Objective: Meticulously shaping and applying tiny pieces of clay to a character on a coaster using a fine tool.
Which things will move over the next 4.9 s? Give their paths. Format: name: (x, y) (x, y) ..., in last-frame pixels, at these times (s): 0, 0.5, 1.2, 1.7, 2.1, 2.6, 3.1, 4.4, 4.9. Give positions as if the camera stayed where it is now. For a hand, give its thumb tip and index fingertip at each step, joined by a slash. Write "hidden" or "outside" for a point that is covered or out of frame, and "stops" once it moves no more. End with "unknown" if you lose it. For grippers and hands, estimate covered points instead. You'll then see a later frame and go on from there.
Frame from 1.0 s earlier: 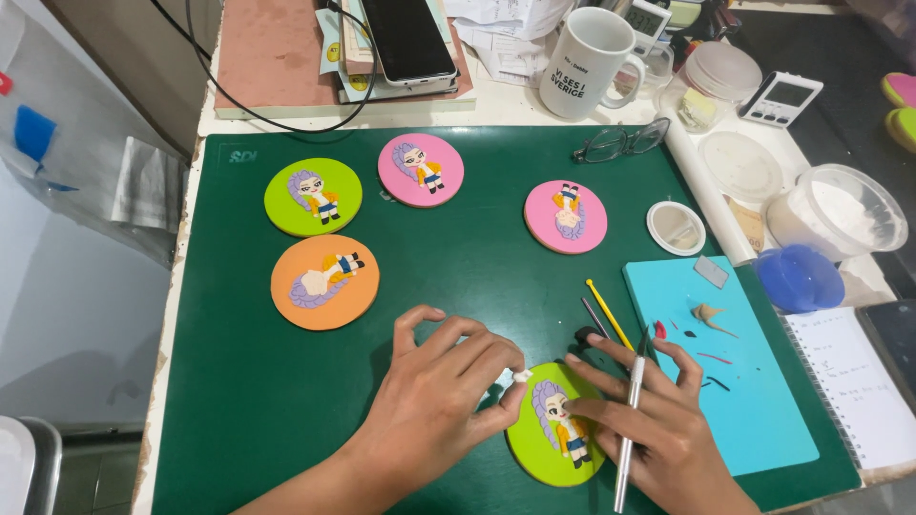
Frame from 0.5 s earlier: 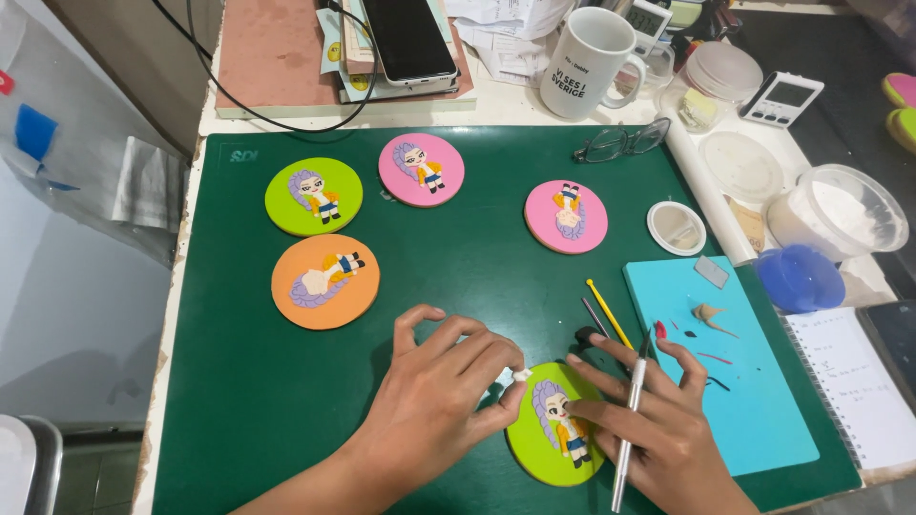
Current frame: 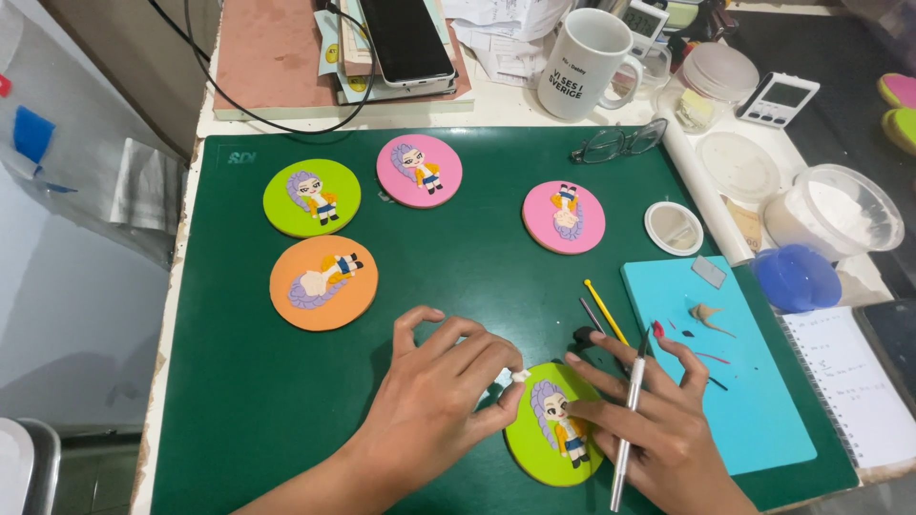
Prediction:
small glue tube with white tip: (498, 385) (526, 393) (520, 394) (519, 396) (517, 394) (517, 393) (515, 394) (515, 396) (487, 375)
left hand: (512, 373)/(509, 374) (538, 399)/(529, 396) (535, 400)/(529, 396) (535, 399)/(528, 398) (535, 398)/(531, 395) (534, 399)/(530, 392) (533, 400)/(527, 394) (531, 400)/(525, 394) (500, 369)/(498, 365)
right hand: (578, 416)/(569, 414) (557, 404)/(549, 398) (562, 401)/(560, 409) (554, 407)/(551, 410) (558, 404)/(568, 408) (566, 402)/(571, 409) (562, 406)/(564, 409) (566, 405)/(562, 408) (559, 415)/(562, 414)

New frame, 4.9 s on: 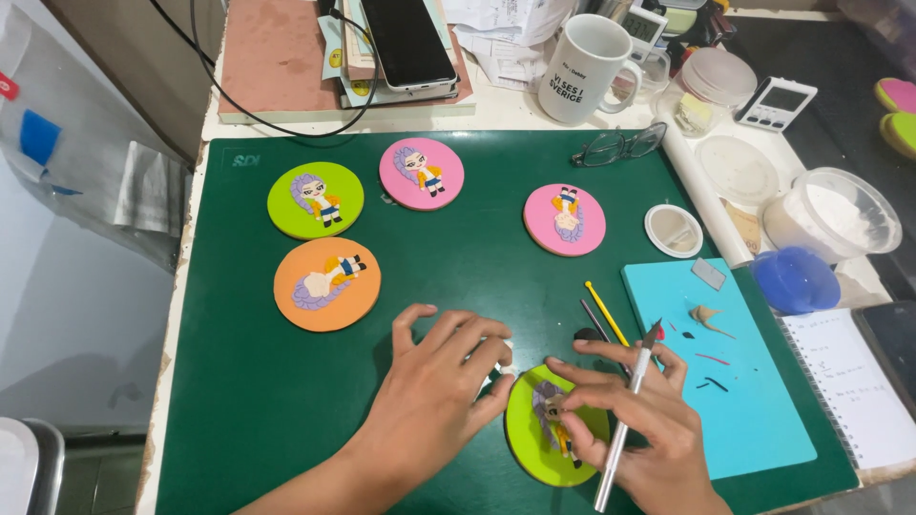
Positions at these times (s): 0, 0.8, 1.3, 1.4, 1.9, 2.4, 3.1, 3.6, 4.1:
silver craft knife: (627, 415) (619, 415) (643, 429) (641, 428) (636, 427) (640, 425) (628, 422) (640, 416) (620, 415)
left hand: (501, 370)/(500, 365) (494, 355)/(501, 336) (547, 404)/(551, 401) (554, 411)/(552, 408) (550, 411)/(553, 411) (556, 405)/(553, 408) (540, 404)/(539, 401) (528, 398)/(529, 394) (530, 399)/(529, 398)
right hand: (560, 415)/(563, 414) (560, 410)/(556, 412) (568, 411)/(558, 403) (570, 413)/(556, 402) (565, 415)/(554, 401) (568, 415)/(562, 409) (565, 419)/(565, 428) (578, 406)/(585, 419) (565, 413)/(571, 415)

